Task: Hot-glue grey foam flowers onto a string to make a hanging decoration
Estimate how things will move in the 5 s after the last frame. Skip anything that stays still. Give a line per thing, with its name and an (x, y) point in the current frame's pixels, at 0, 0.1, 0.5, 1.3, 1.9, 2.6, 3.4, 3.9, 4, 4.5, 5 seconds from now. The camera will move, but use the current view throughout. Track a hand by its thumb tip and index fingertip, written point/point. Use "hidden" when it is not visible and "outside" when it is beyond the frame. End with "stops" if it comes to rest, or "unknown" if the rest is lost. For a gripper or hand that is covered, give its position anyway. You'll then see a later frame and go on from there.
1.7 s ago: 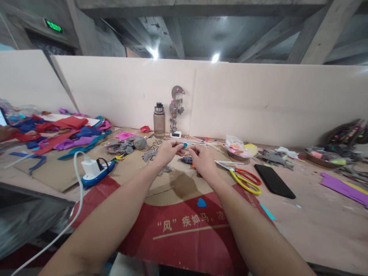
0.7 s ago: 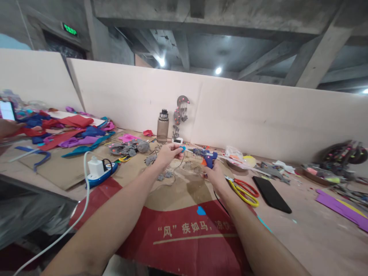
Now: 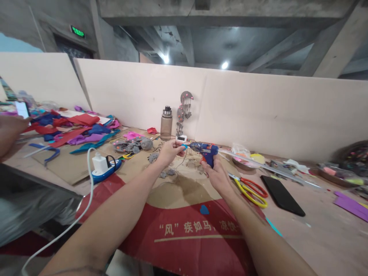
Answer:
small blue foam piece: (185, 146) (185, 147) (185, 147) (185, 148) (186, 148) (192, 150) (194, 151) (193, 150) (193, 150) (195, 152) (196, 154)
blue hot glue gun: (206, 151) (206, 151) (205, 152) (206, 152) (207, 151) (201, 165) (197, 165) stops
long grey string: (181, 162) (181, 162) (182, 162) (182, 163) (182, 163) (183, 165) (187, 180) stops
left hand: (188, 146)/(183, 146) (188, 147)/(184, 146) (188, 148)/(185, 147) (188, 148)/(186, 147) (189, 148)/(186, 147) (195, 150)/(190, 149) (195, 151)/(193, 151) (196, 152)/(194, 150) (196, 152)/(193, 150) (197, 154)/(195, 154) (198, 156)/(196, 156)

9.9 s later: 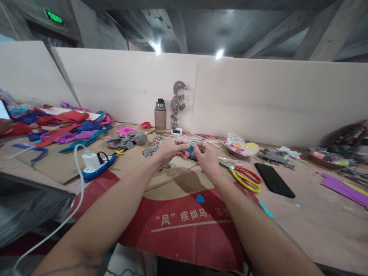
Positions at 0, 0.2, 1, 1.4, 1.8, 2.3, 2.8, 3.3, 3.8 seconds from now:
small blue foam piece: (190, 150) (190, 151) (191, 150) (191, 151) (191, 150) (191, 152) (188, 148) (189, 146) (185, 142)
left hand: (192, 147)/(191, 150) (193, 149)/(191, 151) (192, 149)/(190, 151) (193, 148)/(190, 152) (193, 148)/(191, 151) (192, 151)/(193, 149) (189, 147)/(188, 148) (190, 146)/(188, 147) (187, 141)/(184, 142)

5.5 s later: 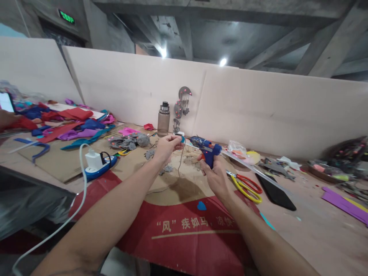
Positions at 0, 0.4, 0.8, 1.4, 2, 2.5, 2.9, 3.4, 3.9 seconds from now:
small blue foam piece: (183, 140) (184, 142) (184, 142) (184, 141) (184, 141) (185, 142) (184, 141) (185, 143) (191, 145)
blue hot glue gun: (207, 148) (205, 149) (205, 149) (206, 149) (205, 149) (206, 149) (205, 149) (200, 156) (201, 163)
long grey string: (180, 162) (181, 163) (181, 164) (181, 163) (181, 161) (181, 163) (181, 162) (179, 165) (180, 169)
left hand: (184, 138)/(181, 140) (186, 139)/(183, 141) (186, 139)/(183, 141) (186, 139)/(183, 141) (185, 139)/(182, 141) (186, 140)/(183, 142) (186, 139)/(183, 141) (184, 141)/(183, 141) (188, 147)/(190, 147)
right hand: (203, 160)/(201, 157) (201, 160)/(199, 157) (201, 160)/(200, 157) (201, 161)/(201, 157) (200, 161)/(201, 157) (200, 161)/(201, 157) (201, 161)/(201, 157) (200, 163)/(202, 161) (194, 153)/(198, 149)

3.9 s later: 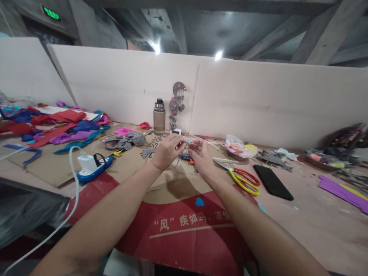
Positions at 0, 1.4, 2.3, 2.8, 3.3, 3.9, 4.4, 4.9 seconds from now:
small blue foam piece: (187, 142) (191, 147) (193, 151) (192, 154) (190, 151) (191, 152) (196, 151) (193, 155)
long grey string: (177, 167) (182, 177) (182, 176) (182, 175) (183, 178) stops
left hand: (183, 144)/(186, 144) (192, 146)/(191, 147) (192, 149)/(194, 152) (192, 155)/(192, 156) (190, 150)/(189, 151) (192, 151)/(189, 152) (195, 149)/(194, 152) (195, 153)/(193, 154)
right hand: (190, 150)/(194, 145) (193, 145)/(192, 147) (197, 151)/(196, 153) (194, 153)/(192, 154) (194, 152)/(194, 154) (193, 151)/(192, 151) (198, 151)/(199, 153) (196, 153)/(196, 155)

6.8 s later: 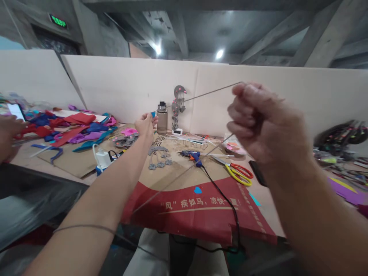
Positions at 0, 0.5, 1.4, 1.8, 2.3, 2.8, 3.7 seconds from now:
small blue foam piece: (154, 115) (154, 113) (211, 181) (192, 160) (181, 159) (185, 135) (179, 135)
long grey string: (216, 91) (216, 124) (217, 115) (234, 124) (258, 108) (195, 182) (196, 176)
left hand: (150, 113)/(149, 114) (151, 111)/(152, 112) (211, 180)/(211, 181) (192, 156)/(190, 160) (182, 157)/(181, 157) (186, 132)/(185, 134) (178, 134)/(177, 135)

